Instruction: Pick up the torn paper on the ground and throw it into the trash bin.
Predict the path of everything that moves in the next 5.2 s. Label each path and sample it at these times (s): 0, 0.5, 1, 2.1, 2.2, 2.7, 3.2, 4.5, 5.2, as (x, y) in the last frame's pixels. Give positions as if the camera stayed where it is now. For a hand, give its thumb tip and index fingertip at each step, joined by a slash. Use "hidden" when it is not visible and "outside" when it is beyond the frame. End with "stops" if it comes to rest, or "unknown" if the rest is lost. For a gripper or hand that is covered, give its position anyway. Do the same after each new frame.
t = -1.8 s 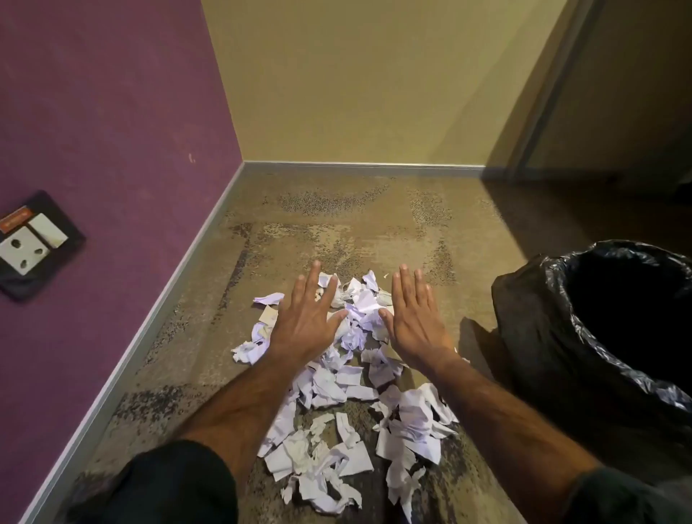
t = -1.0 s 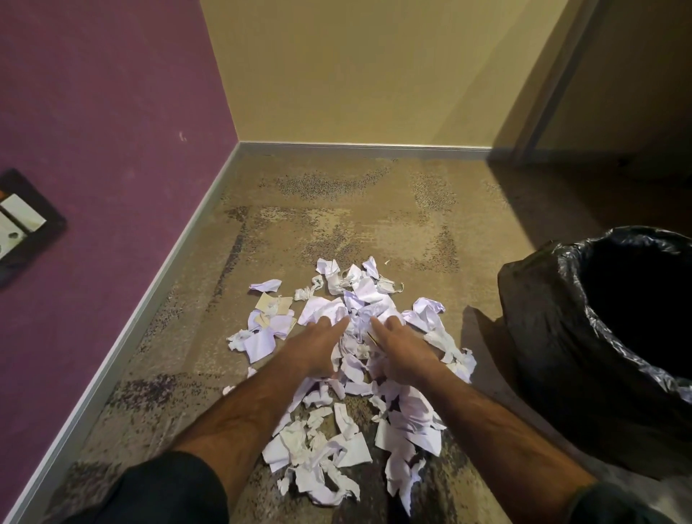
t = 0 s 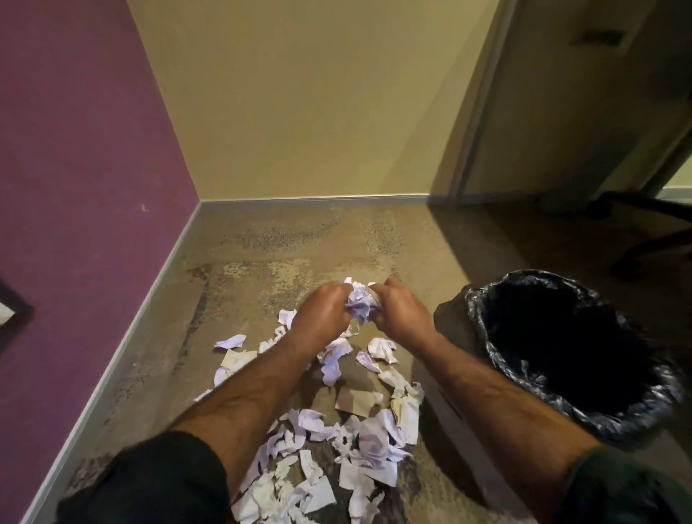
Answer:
bunch of torn paper: (361, 301) (472, 259) (567, 303) hidden hidden hidden hidden hidden hidden
bunch of torn paper: (375, 427) (375, 427) (375, 427) (375, 427) (375, 427) (375, 427) (367, 430) (369, 426) (383, 356)
left hand: (347, 309)/(349, 302) (456, 273)/(462, 263) (552, 319)/(548, 293) (428, 287)/(399, 241) (405, 298)/(371, 250) (376, 384)/(348, 327) (362, 445)/(339, 383) (364, 439)/(365, 407) (374, 345)/(374, 335)
right hand: (372, 310)/(371, 299) (476, 281)/(479, 264) (557, 319)/(559, 288) (433, 280)/(453, 246) (408, 290)/(426, 256) (374, 365)/(392, 330) (374, 416)/(393, 373) (376, 432)/(373, 416) (392, 345)/(386, 335)

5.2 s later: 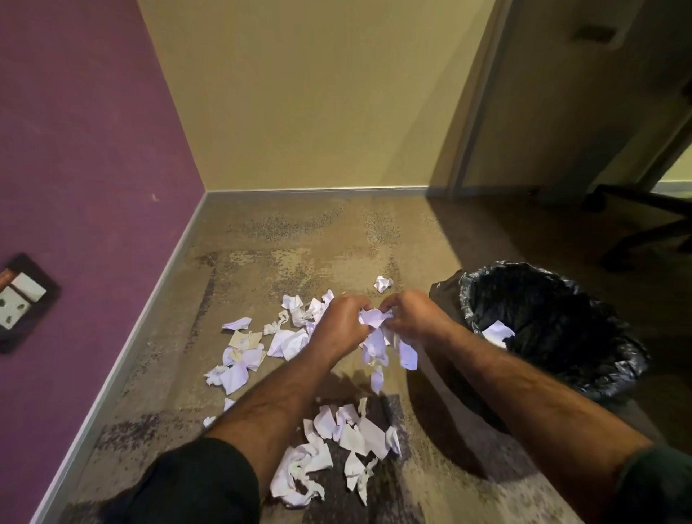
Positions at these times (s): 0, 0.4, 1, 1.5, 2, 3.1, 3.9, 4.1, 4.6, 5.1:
bunch of torn paper: (377, 334) (422, 282) (524, 289) (523, 286) (507, 339) hidden hidden hidden hidden hidden
bunch of torn paper: (314, 454) (314, 454) (314, 454) (314, 454) (314, 454) (314, 454) (294, 468) (298, 462) (305, 445) (315, 394)
left hand: (369, 324)/(370, 315) (414, 276)/(412, 268) (519, 287)/(515, 279) (508, 314)/(513, 282) (487, 310)/(477, 260) (315, 432)/(302, 372) (297, 499)/(301, 411) (301, 484)/(309, 410) (313, 444)/(318, 408) (321, 394)/(327, 363)
right hand: (385, 324)/(380, 315) (424, 275)/(423, 269) (528, 283)/(524, 278) (530, 292)/(518, 274) (501, 287)/(495, 260) (352, 432)/(351, 378) (342, 493)/(327, 410) (331, 480)/(318, 415) (320, 431)/(322, 418) (331, 380)/(334, 374)

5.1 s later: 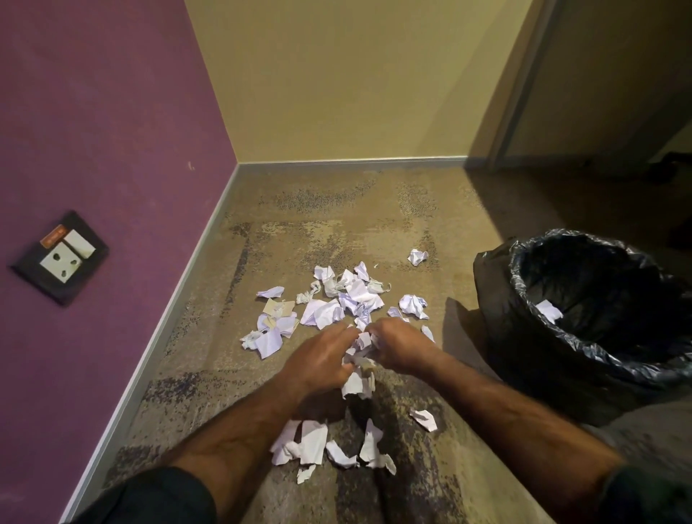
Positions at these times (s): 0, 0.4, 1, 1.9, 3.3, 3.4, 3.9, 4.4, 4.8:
bunch of torn paper: (360, 351) (369, 303) (461, 255) (606, 269) hidden hidden hidden hidden hidden
bunch of torn paper: (322, 446) (322, 446) (322, 446) (322, 446) (322, 446) (322, 446) (322, 446) (322, 446) (347, 446)
left hand: (357, 361)/(362, 330) (362, 311)/(367, 290) (457, 264)/(461, 244) (606, 257)/(597, 234) (356, 324)/(330, 288) (342, 337)/(316, 300) (294, 395)/(272, 354) (301, 421)/(268, 396) (361, 453)/(328, 400)
right hand: (366, 348)/(369, 342) (378, 306)/(380, 299) (471, 258)/(478, 255) (613, 268)/(614, 235) (367, 327)/(383, 293) (359, 336)/(372, 302) (345, 376)/(350, 341) (372, 396)/(367, 381) (368, 443)/(373, 396)

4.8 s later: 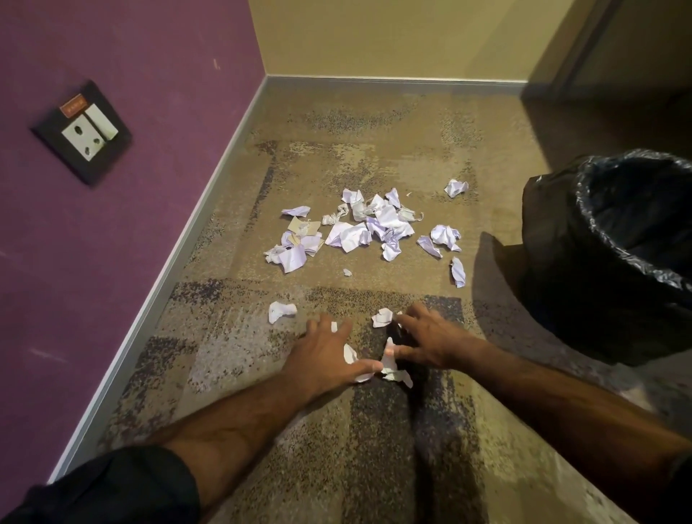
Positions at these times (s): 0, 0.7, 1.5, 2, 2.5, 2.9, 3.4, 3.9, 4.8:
bunch of torn paper: (367, 359) (356, 361) (369, 349) (370, 347) (404, 278) (548, 156) outside (656, 247) hidden
left hand: (381, 363)/(350, 316) (349, 380)/(311, 308) (369, 369)/(361, 323) (374, 346)/(373, 328) (409, 280)/(408, 270) (539, 165)/(547, 151) outside (661, 198)/(680, 123) (379, 257)/(364, 203)
right hand: (388, 356)/(395, 317) (402, 400)/(397, 305) (380, 356)/(368, 322) (383, 360)/(377, 331) (414, 277)/(413, 282) (545, 170)/(560, 169) (686, 193)/outside (679, 170)/outside (405, 243)/(425, 205)

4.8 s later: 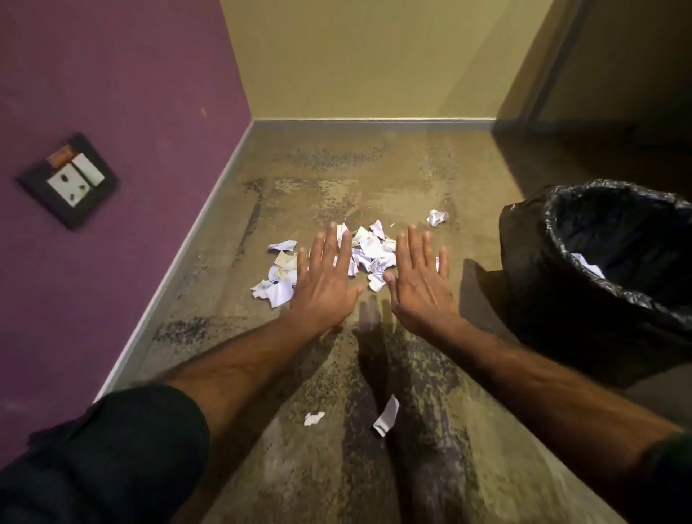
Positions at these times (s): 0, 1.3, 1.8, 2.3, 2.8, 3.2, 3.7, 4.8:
small paper scrap: (314, 418) (349, 356) (594, 196) hidden hidden hidden hidden hidden
strip of torn paper: (386, 416) (402, 346) (612, 205) hidden hidden hidden hidden hidden
left hand: (363, 290)/(346, 238) (349, 372)/(337, 372) (591, 210)/(578, 207) (479, 222)/(475, 198) (319, 270)/(294, 238) (315, 262)/(283, 239) (357, 274)/(333, 239) (359, 267)/(339, 237)
right hand: (388, 275)/(405, 237) (389, 351)/(389, 343) (588, 218)/(597, 207) (536, 203)/(568, 164) (392, 275)/(431, 245) (375, 270)/(418, 250) (353, 287)/(380, 235) (347, 297)/(377, 241)

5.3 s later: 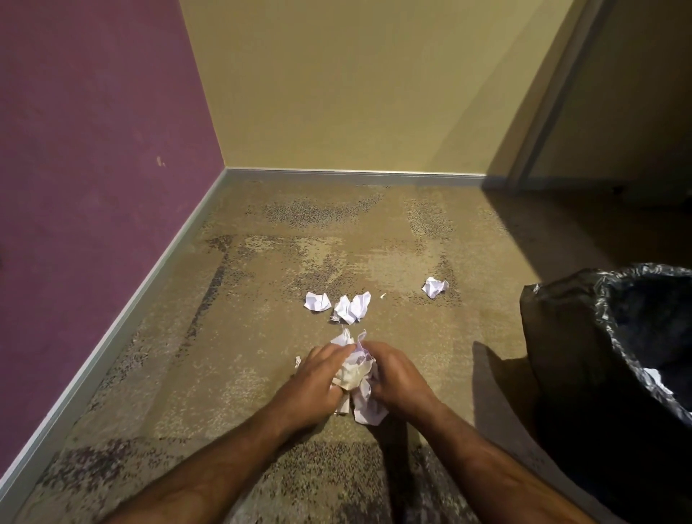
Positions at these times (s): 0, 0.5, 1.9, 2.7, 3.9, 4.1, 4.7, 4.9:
bunch of torn paper: (354, 370) (379, 340) outside hidden hidden hidden hidden hidden
crumpled paper scraps: (344, 307) (344, 307) (344, 307) (358, 303) (385, 311) (386, 314) (369, 351) (362, 367)
crumpled paper piece: (434, 287) (434, 287) (434, 287) (434, 287) (441, 288) (436, 297) (406, 349) (408, 362)
left hand: (347, 385)/(356, 341) (377, 336)/(389, 317) (649, 297)/(637, 250) (360, 300)/(353, 272) (373, 338)/(392, 292) (375, 340)/(389, 300) (374, 354)/(372, 337) (373, 366)/(364, 350)
right hand: (357, 377)/(351, 355) (384, 337)/(383, 329) (668, 294)/(669, 246) (461, 275)/(481, 242) (409, 345)/(431, 279) (408, 344)/(418, 301) (387, 367)/(392, 349) (377, 407)/(386, 371)

